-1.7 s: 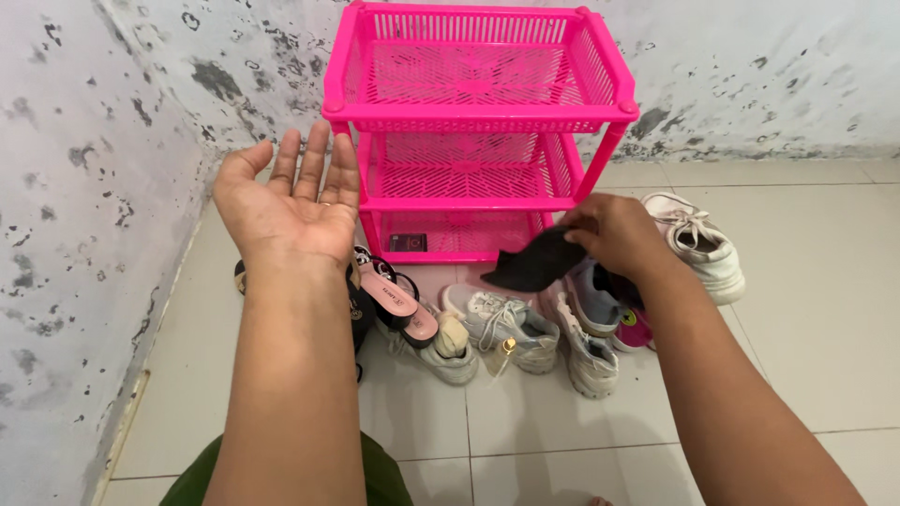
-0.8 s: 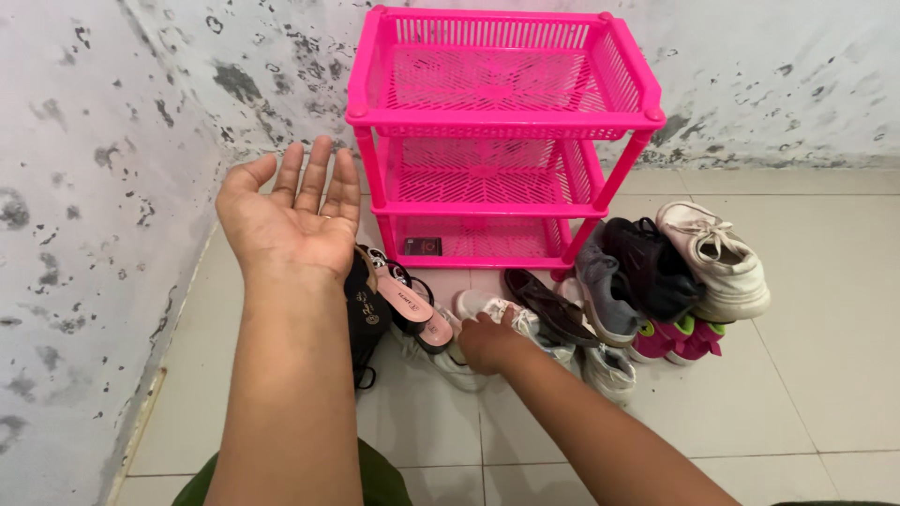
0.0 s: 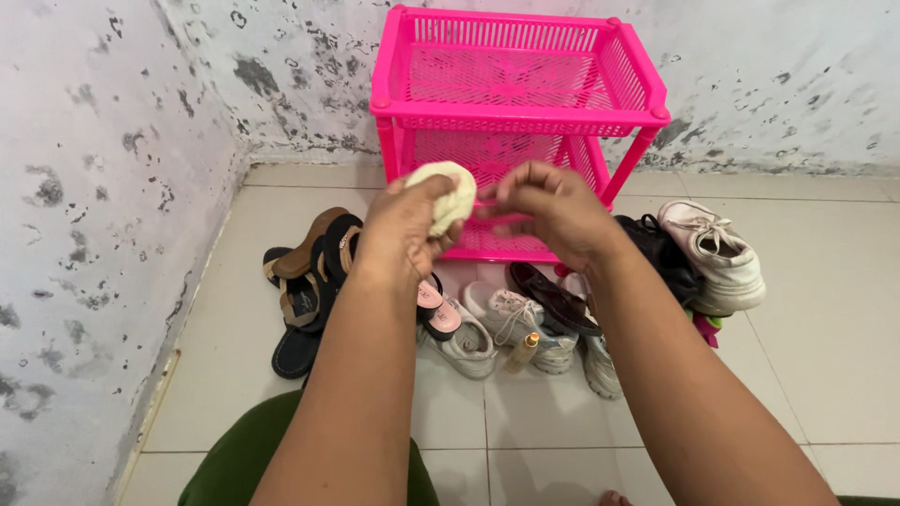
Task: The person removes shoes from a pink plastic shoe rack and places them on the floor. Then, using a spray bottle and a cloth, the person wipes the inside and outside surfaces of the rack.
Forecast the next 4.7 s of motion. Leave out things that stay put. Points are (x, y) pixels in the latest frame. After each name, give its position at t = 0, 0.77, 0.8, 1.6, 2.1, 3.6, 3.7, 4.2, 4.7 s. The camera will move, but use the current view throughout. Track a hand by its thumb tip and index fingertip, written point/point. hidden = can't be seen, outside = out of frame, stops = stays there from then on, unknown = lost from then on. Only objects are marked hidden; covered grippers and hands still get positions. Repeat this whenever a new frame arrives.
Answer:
pale yellow cloth: (443, 193) (428, 178) (432, 174) (520, 213) (482, 206) (467, 208) (469, 208) (462, 212) (436, 208)
clear spray bottle with gold nozzle: (522, 356) (523, 304) (520, 291) (572, 234) (644, 234) (564, 249) (567, 248) (558, 234) (612, 158)
left hand: (449, 179)/(438, 172) (435, 164)/(449, 142) (449, 165)/(458, 142) (566, 244)/(562, 214) (499, 197)/(471, 171) (449, 165)/(456, 181) (449, 163)/(455, 181) (445, 168)/(449, 186) (420, 157)/(434, 184)
right hand: (505, 207)/(502, 203) (542, 282)/(545, 266) (543, 271)/(547, 255) (567, 213)/(585, 192) (652, 173)/(585, 133) (524, 231)/(536, 163) (522, 228)/(536, 159) (523, 240)/(535, 164) (595, 176)/(612, 116)

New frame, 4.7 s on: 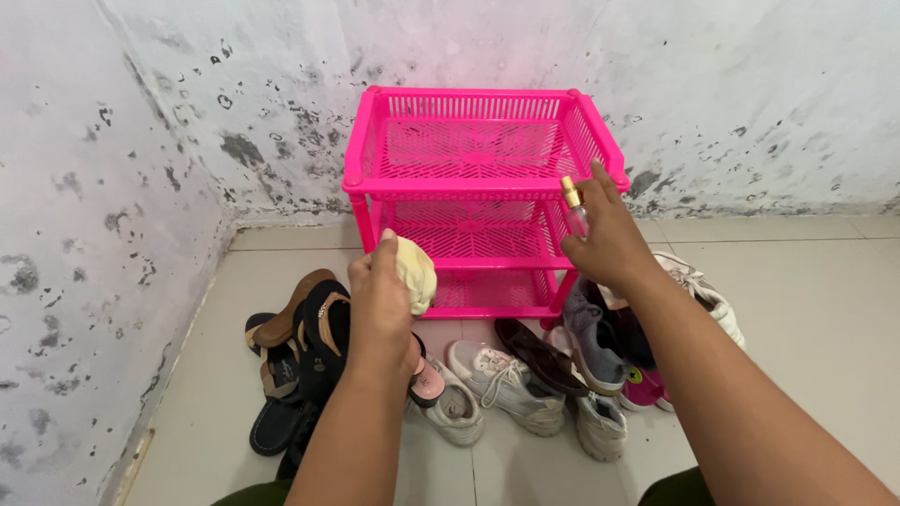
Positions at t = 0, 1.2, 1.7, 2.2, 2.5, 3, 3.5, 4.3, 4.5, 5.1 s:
pale yellow cloth: (413, 274) (399, 233) (371, 226) (538, 239) (621, 251) (468, 266) (406, 231) (430, 231) (392, 203) (546, 256)
clear spray bottle with gold nozzle: (579, 225) (668, 217) (677, 262) (678, 261) (672, 264) (674, 268) (674, 269) (677, 275) stops
left hand: (389, 236)/(404, 259) (391, 263)/(394, 232) (371, 250)/(367, 227) (535, 282)/(540, 238) (618, 297)/(626, 251) (438, 294)/(463, 265) (406, 262)/(414, 234) (425, 241)/(424, 233) (389, 231)/(391, 208) (551, 275)/(542, 259)
right hand: (567, 239)/(578, 183) (635, 215)/(658, 210) (639, 240)/(648, 212) (639, 242)/(647, 214) (636, 241)/(642, 214) (633, 247)/(643, 218) (636, 249)/(643, 219) (636, 257)/(647, 226) stops

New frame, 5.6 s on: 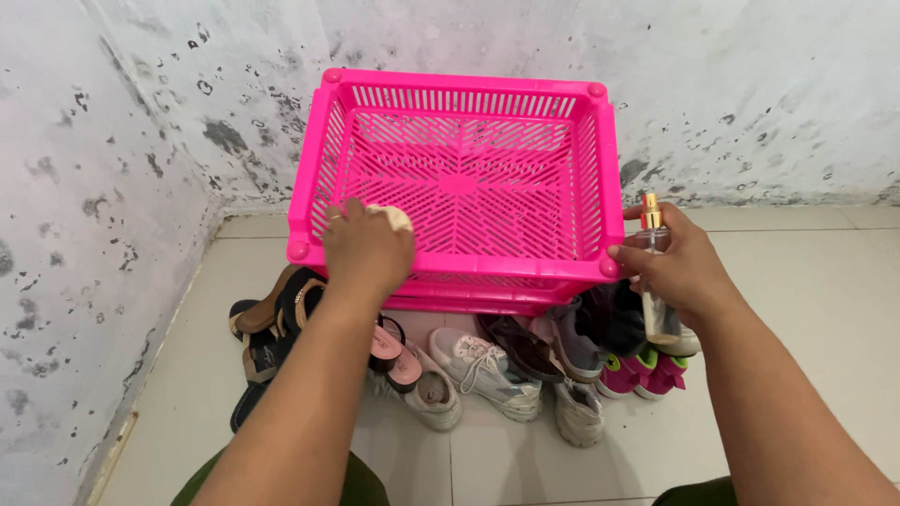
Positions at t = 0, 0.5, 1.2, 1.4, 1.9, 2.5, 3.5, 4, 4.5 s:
pale yellow cloth: (392, 219) (361, 207) (392, 215) (345, 205) (484, 223) (496, 220) (419, 224) stops
clear spray bottle with gold nozzle: (657, 270) (660, 272) (662, 270) (660, 271) (658, 271) (658, 272) (651, 243) (437, 254) (348, 215)
left hand: (401, 227)/(372, 217) (361, 221)/(356, 207) (391, 234)/(394, 238) (349, 220)/(354, 217) (481, 236)/(489, 224) (554, 283)/(504, 225) (310, 224)/(292, 194) (352, 231)/(340, 219) (368, 255)/(346, 214)
right hand: (615, 253)/(626, 220) (618, 253)/(628, 220) (621, 251)/(630, 216) (619, 251)/(628, 217) (617, 253)/(627, 218) (617, 256)/(629, 220) (617, 255)/(636, 221) (422, 227)/(430, 207) (328, 205)/(352, 192)

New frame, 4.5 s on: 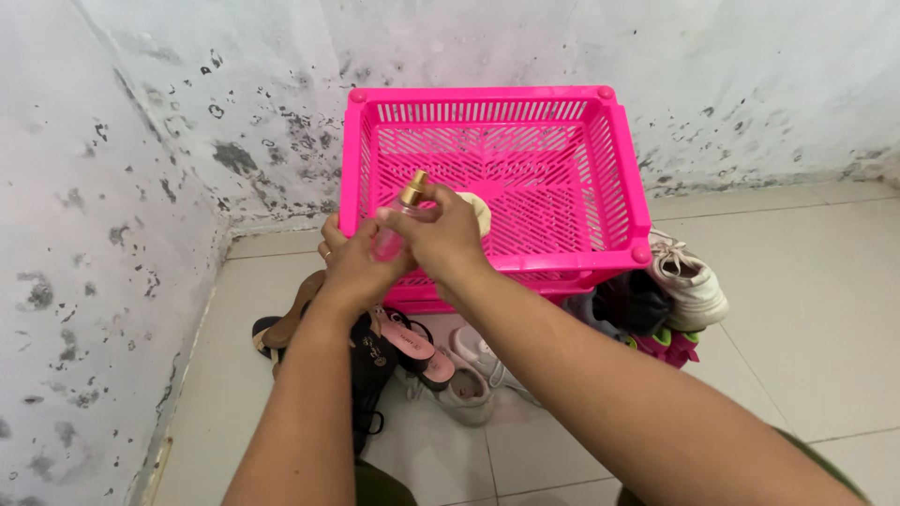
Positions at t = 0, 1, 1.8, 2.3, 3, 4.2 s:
pale yellow cloth: (475, 215) (559, 129) (537, 126) (393, 222) (391, 169) (406, 95)
clear spray bottle with gold nozzle: (395, 222) (360, 217) stops
left hand: (413, 259)/(387, 222) (379, 244)/(372, 229) (380, 243)/(371, 231) (381, 242)/(375, 231) (383, 240)/(373, 238) (381, 242)/(378, 238)
right hand: (384, 212)/(401, 199) (558, 143)/(563, 125) (535, 135)/(544, 119) (399, 238)/(381, 225) (403, 197)/(395, 173) (433, 125)/(422, 93)

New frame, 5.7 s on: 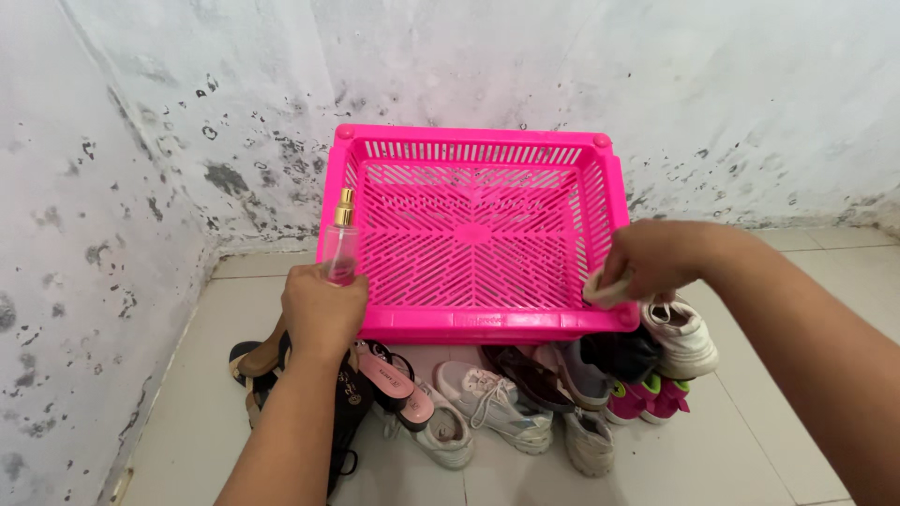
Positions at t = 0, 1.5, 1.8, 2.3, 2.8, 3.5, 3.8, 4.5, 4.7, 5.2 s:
pale yellow cloth: (605, 288) (542, 306) (505, 294) (471, 253) (482, 245) (476, 246) (473, 248) (464, 256) (408, 267) (404, 277)
clear spray bottle with gold nozzle: (339, 246) (348, 248) (355, 247) (362, 244) (412, 303) (428, 283) (432, 280) (310, 319) (312, 317) (315, 314)
left hand: (360, 277)/(347, 266) (367, 281)/(348, 273) (370, 281)/(355, 274) (390, 267)/(354, 220) (414, 271)/(423, 259) (440, 273)/(436, 241) (446, 269)/(437, 243) (351, 280)/(317, 262) (347, 280)/(329, 282) (350, 277)/(329, 273)
right hand: (622, 298)/(604, 297) (518, 299)/(560, 309) (527, 308)/(514, 294) (485, 263)/(465, 251) (503, 246)/(479, 241) (497, 248)/(478, 247) (494, 249)/(476, 250) (489, 257)/(467, 258) (429, 282)/(422, 260) (407, 305)/(425, 287)

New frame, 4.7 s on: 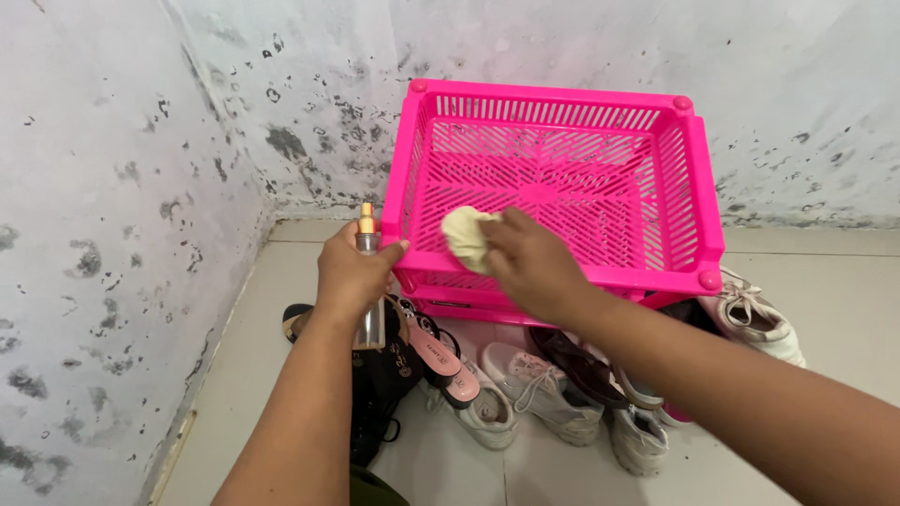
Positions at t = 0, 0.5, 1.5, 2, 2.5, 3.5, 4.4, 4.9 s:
pale yellow cloth: (468, 236) (463, 246) (620, 261) (418, 244) (468, 251) (653, 263) (699, 163) (691, 250)
left hand: (405, 245)/(386, 245) (408, 242)/(386, 236) (407, 241)/(384, 238) (403, 245)/(383, 243) (407, 242)/(384, 243) (404, 241)/(381, 211) stops
right hand: (489, 253)/(482, 230) (464, 274)/(483, 258) (622, 279)/(641, 275) (427, 274)/(432, 257) (476, 283)/(484, 258) (667, 286)/(671, 271) (708, 192)/(703, 180) (715, 286)/(694, 262)

